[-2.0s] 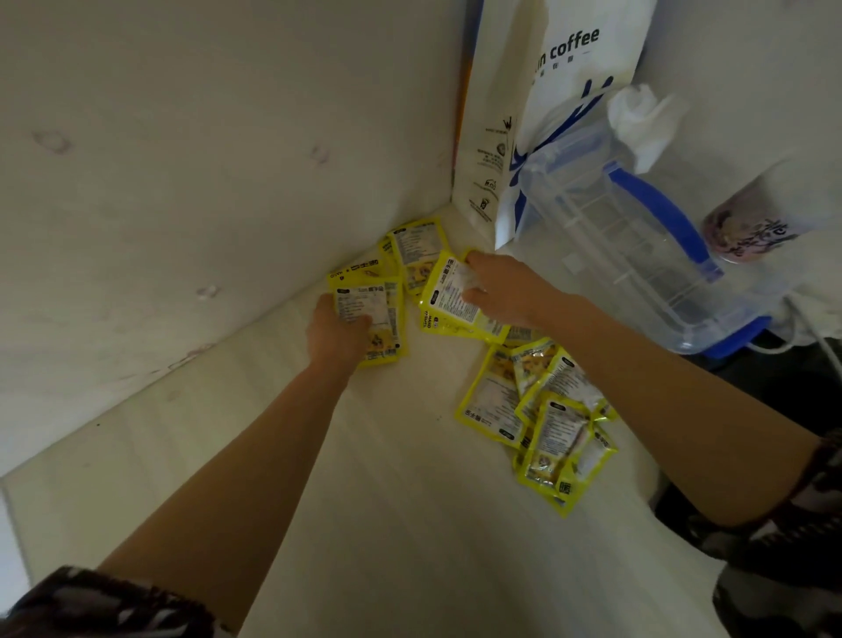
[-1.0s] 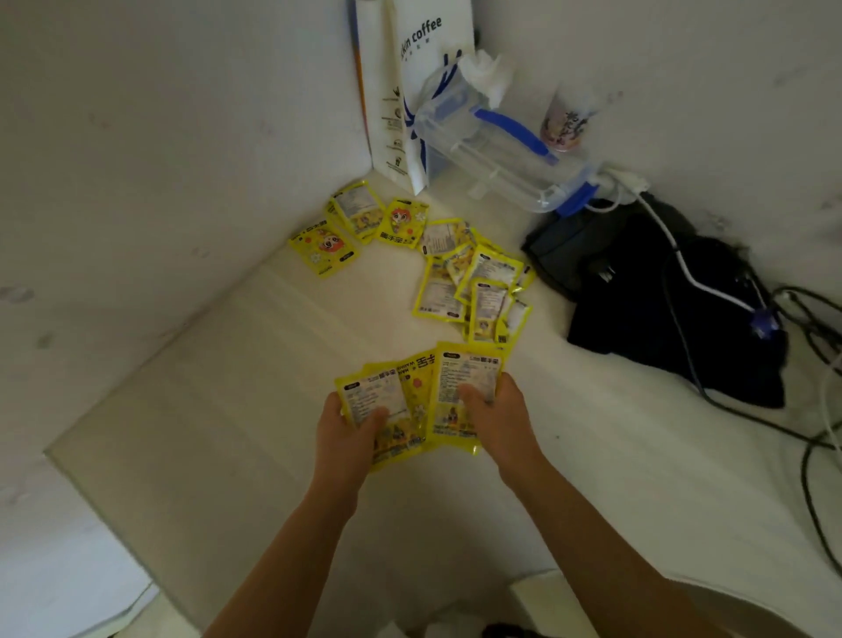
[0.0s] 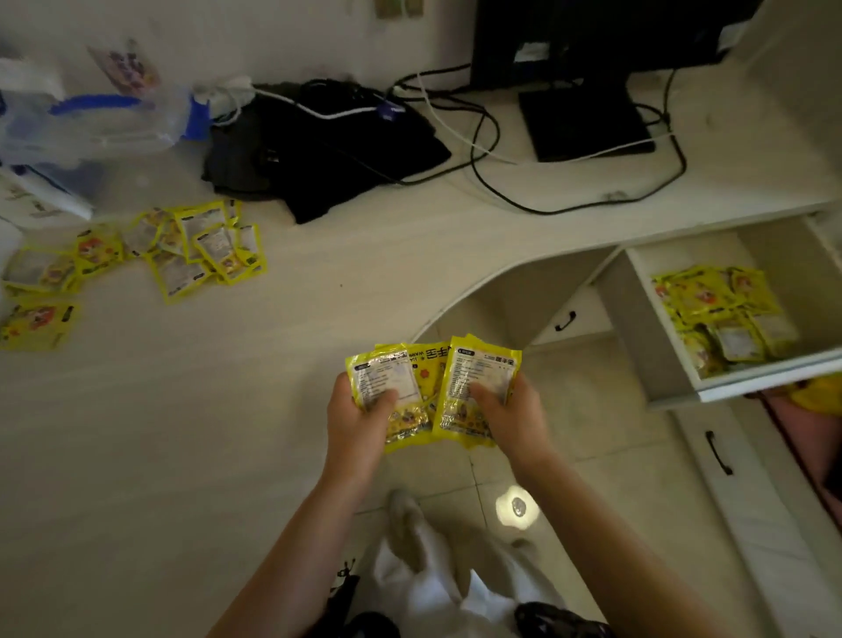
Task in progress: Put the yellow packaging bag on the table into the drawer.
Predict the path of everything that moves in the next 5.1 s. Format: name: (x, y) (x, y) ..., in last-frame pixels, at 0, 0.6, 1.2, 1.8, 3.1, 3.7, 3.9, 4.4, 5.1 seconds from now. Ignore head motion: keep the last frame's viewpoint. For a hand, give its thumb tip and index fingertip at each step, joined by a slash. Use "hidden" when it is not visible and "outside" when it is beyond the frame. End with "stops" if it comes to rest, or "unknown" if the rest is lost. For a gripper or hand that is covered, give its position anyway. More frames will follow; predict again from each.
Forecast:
bunch of yellow snack packets: (395, 391) (645, 476) (768, 385) (781, 310) (646, 278) stops
bunch of yellow snack packets: (476, 388) (724, 500) (838, 421) outside (674, 272) (667, 262) stops
left hand: (391, 391)/(378, 374) (661, 481)/(640, 455) (814, 380)/(740, 360) (813, 299)/(755, 292) (652, 283)/(644, 274) (701, 302)/(680, 291) (733, 317)/(707, 307) (761, 391)/(737, 380) (588, 560)/(567, 548)
right hand: (474, 386)/(478, 372) (751, 507)/(748, 490) outside outside (703, 268)/(695, 256) (772, 278)/(750, 272) (792, 290)/(767, 284) (783, 359)/(753, 352) (621, 463)/(595, 455)

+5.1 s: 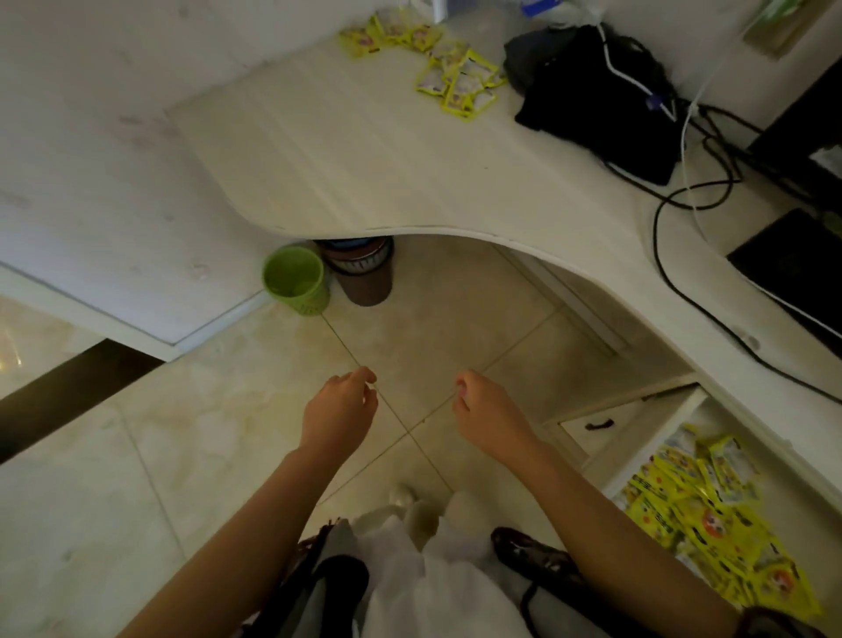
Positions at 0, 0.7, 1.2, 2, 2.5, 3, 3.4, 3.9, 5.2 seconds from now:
bunch of yellow snack packets: (359, 41) (359, 41) (359, 41) (359, 41) (360, 40) (362, 48) (356, 57) (379, 26) (375, 31)
bunch of yellow snack packets: (392, 24) (392, 24) (392, 24) (392, 24) (392, 22) (392, 42) (401, 26) (435, 42) (448, 34)
left hand: (371, 383)/(374, 372) (377, 194)/(378, 193) (358, 120)/(360, 123) (337, 45)/(341, 47) (351, 37)/(338, 38) (371, 46)/(337, 35) (364, 54)/(346, 52) (385, 19)/(374, 25) (386, 28)/(370, 25)
right hand: (457, 388)/(455, 377) (432, 186)/(430, 184) (421, 112)/(424, 114) (426, 41)/(428, 50) (397, 4)/(407, 8) (384, 34)/(403, 23) (397, 13)/(405, 15) (434, 24)/(442, 31) (445, 9)/(458, 17)

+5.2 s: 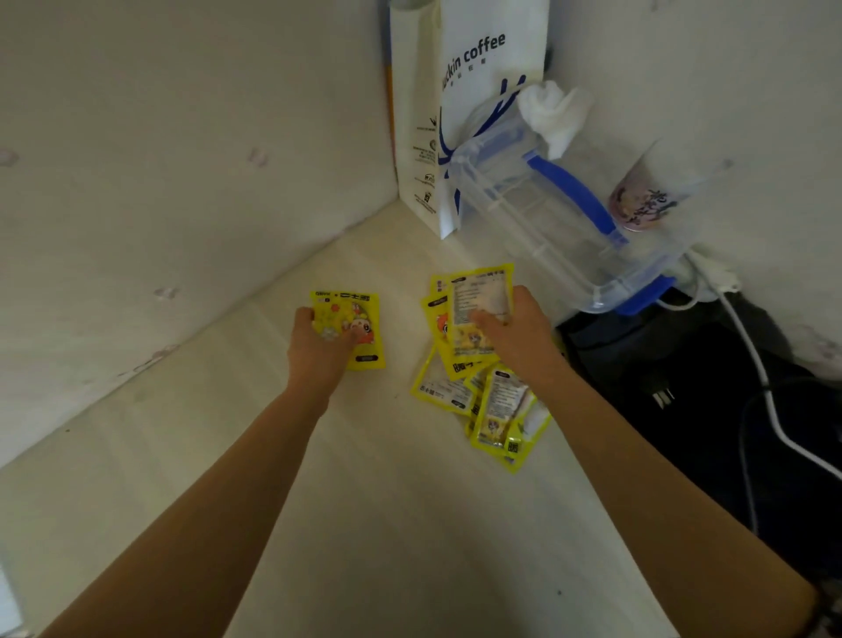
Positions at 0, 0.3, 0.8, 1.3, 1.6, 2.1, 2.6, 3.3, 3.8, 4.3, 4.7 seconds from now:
bunch of yellow snack packets: (349, 329) (390, 373) (433, 366) (440, 369) (433, 386) (403, 453) (405, 489) outside outside outside outside
bunch of yellow snack packets: (474, 318) (529, 393) (516, 414) (511, 411) (515, 417) (514, 447) (512, 470) outside outside outside outside
left hand: (368, 326)/(338, 320) (409, 378)/(357, 334) (445, 372)/(440, 368) (458, 368)/(446, 363) (447, 380)/(442, 379) (411, 447)/(409, 442) (412, 483)/(410, 477) outside outside outside outside
right hand: (472, 306)/(492, 303) (527, 395)/(549, 374) (516, 414)/(525, 403) (512, 406)/(526, 397) (517, 415)/(531, 403) (507, 441)/(522, 428) (521, 468)/(537, 449) outside outside outside outside

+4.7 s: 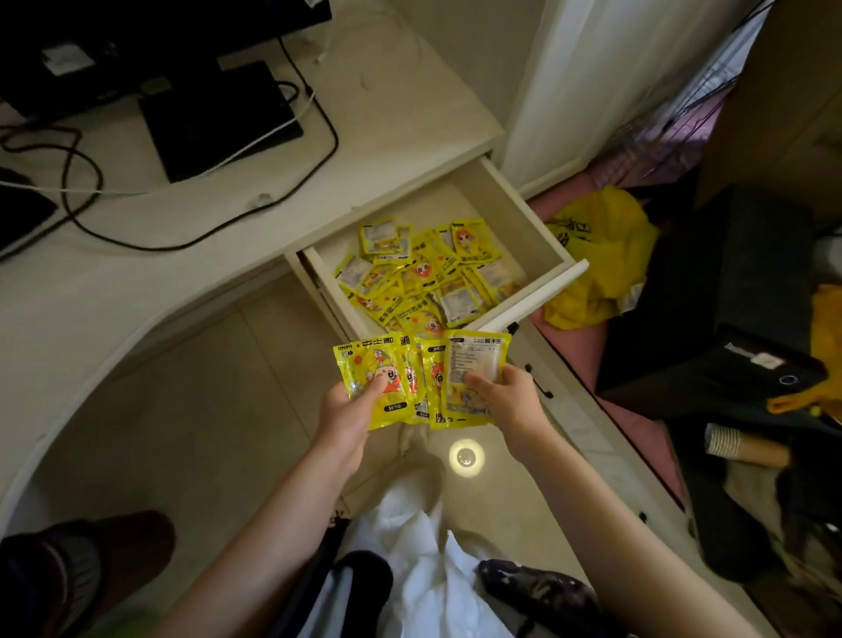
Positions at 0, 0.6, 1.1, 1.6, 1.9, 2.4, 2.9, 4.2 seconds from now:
bunch of yellow snack packets: (380, 380) (402, 297) (415, 303) (423, 320) (417, 317) (417, 317) (417, 317) hidden
bunch of yellow snack packets: (468, 378) (483, 268) (480, 246) (488, 269) (477, 279) (477, 279) (477, 279) hidden
left hand: (389, 375)/(384, 376) (408, 274)/(388, 301) (418, 289)/(396, 314) (423, 326)/(422, 326) (411, 326)/(414, 323) (387, 328)/(377, 324) (285, 475)/(279, 464) outside
right hand: (467, 376)/(468, 368) (484, 267)/(486, 269) (477, 250)/(476, 250) (496, 273)/(490, 271) (508, 259)/(508, 264) (451, 260)/(443, 258) (316, 375)/(307, 370) outside

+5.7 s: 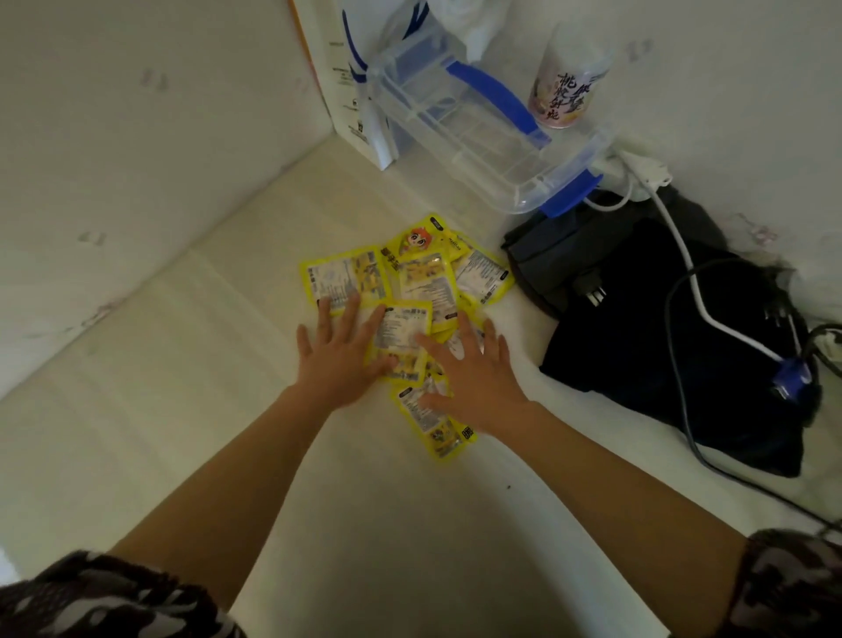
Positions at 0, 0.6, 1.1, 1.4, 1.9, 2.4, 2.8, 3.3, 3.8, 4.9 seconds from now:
bunch of yellow snack packets: (400, 337) (361, 442) (357, 445) (343, 460) (302, 388) (309, 403) (307, 409) (324, 407) (365, 400) outside
bunch of yellow snack packets: (433, 416) (428, 492) (436, 488) (440, 473) (421, 457) (424, 459) (430, 452) (476, 431) (478, 396) outside
left hand: (396, 356)/(380, 303) (356, 463)/(335, 418) (360, 461)/(319, 433) (339, 472)/(315, 444) (290, 391)/(278, 381) (301, 397)/(292, 381) (301, 410)/(285, 405) (323, 408)/(317, 397) (363, 391)/(354, 378) outside
right hand: (420, 394)/(419, 330) (412, 477)/(421, 406) (430, 474)/(458, 448) (439, 475)/(457, 482) (421, 443)/(401, 427) (428, 439)/(410, 423) (442, 448)/(424, 425) (477, 430)/(485, 423) (477, 385)/(492, 373) outside

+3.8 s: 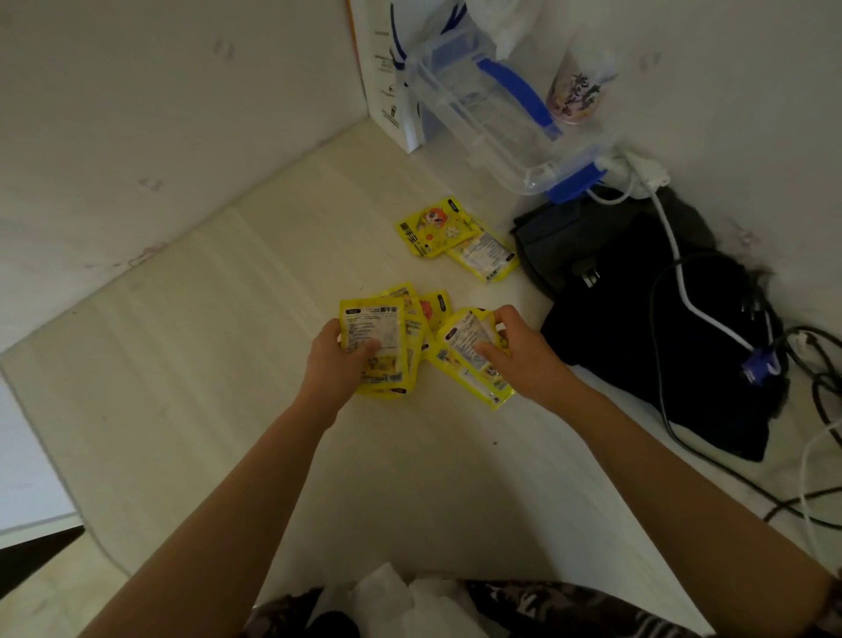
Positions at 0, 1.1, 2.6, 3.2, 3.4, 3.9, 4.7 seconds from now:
bunch of yellow snack packets: (376, 343) (434, 609) outside outside outside outside outside
bunch of yellow snack packets: (475, 353) outside outside outside outside outside outside
left hand: (374, 339)/(367, 327) (434, 602)/(438, 578) outside outside outside outside outside
right hand: (476, 341)/(489, 333) outside outside outside outside outside outside

